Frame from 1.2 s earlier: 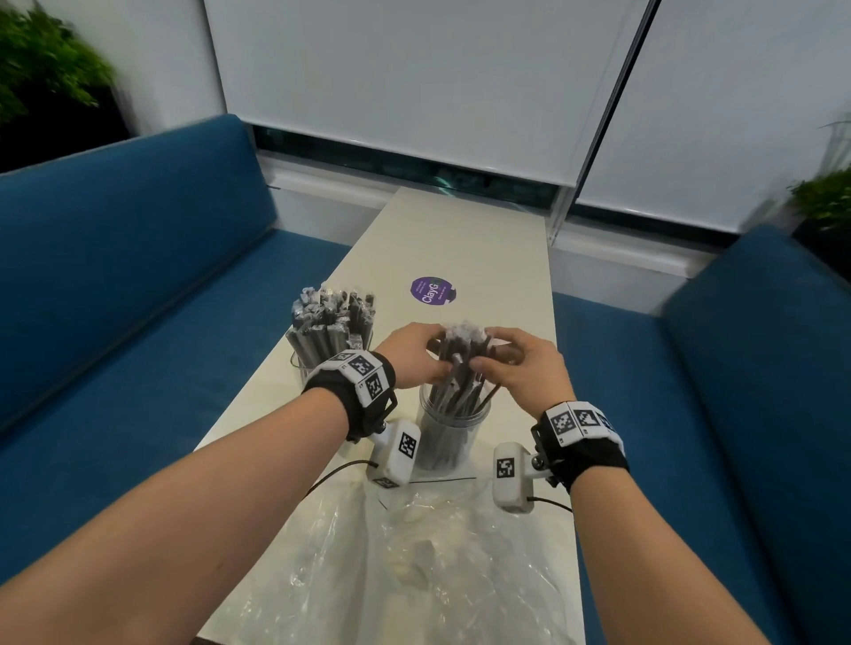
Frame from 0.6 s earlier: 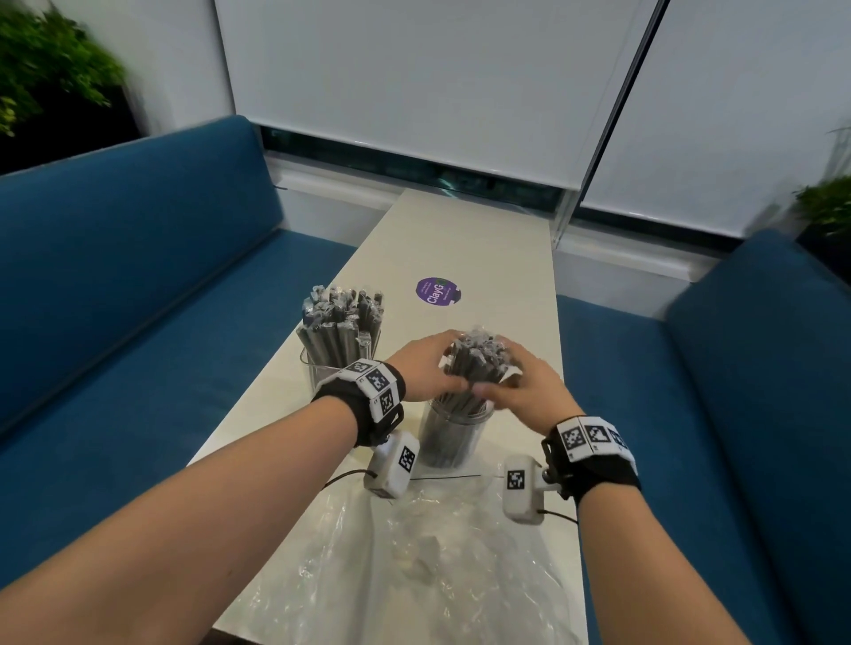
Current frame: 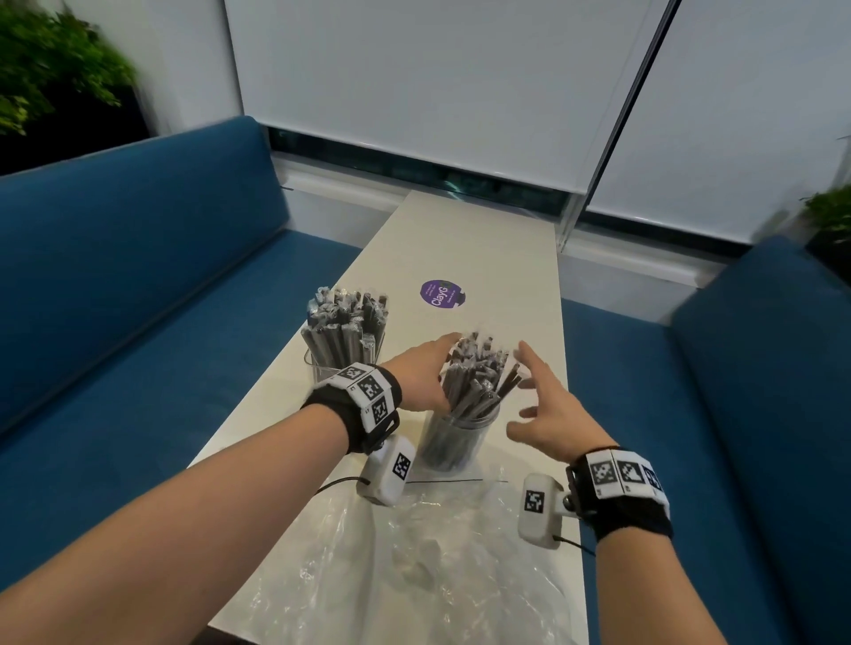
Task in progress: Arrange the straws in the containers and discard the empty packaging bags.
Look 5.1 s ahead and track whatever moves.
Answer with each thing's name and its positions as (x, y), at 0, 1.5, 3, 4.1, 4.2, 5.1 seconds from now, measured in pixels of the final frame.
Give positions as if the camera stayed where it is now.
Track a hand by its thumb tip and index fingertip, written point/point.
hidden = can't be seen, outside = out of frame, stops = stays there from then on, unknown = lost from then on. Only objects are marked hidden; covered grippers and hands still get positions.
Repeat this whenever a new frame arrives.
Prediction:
smaller bunch of wrapped straws: (468, 391) (477, 375) stops
larger bunch of wrapped straws: (344, 342) (341, 346) (344, 348) (349, 350) (345, 349) (343, 363)
clear empty plastic packaging bags: (425, 565) (425, 565) (425, 565) (425, 565) (425, 565) (376, 557)
left hand: (451, 412)/(460, 334) (317, 372)/(320, 290) (327, 325)/(336, 284) (323, 334)/(343, 297) (323, 336)/(333, 275) (329, 535)/(338, 476)
right hand: (501, 428)/(514, 346) (324, 372)/(400, 298) (347, 335)/(383, 295) (348, 343)/(376, 301) (346, 349)/(384, 290) (437, 585)/(434, 542)

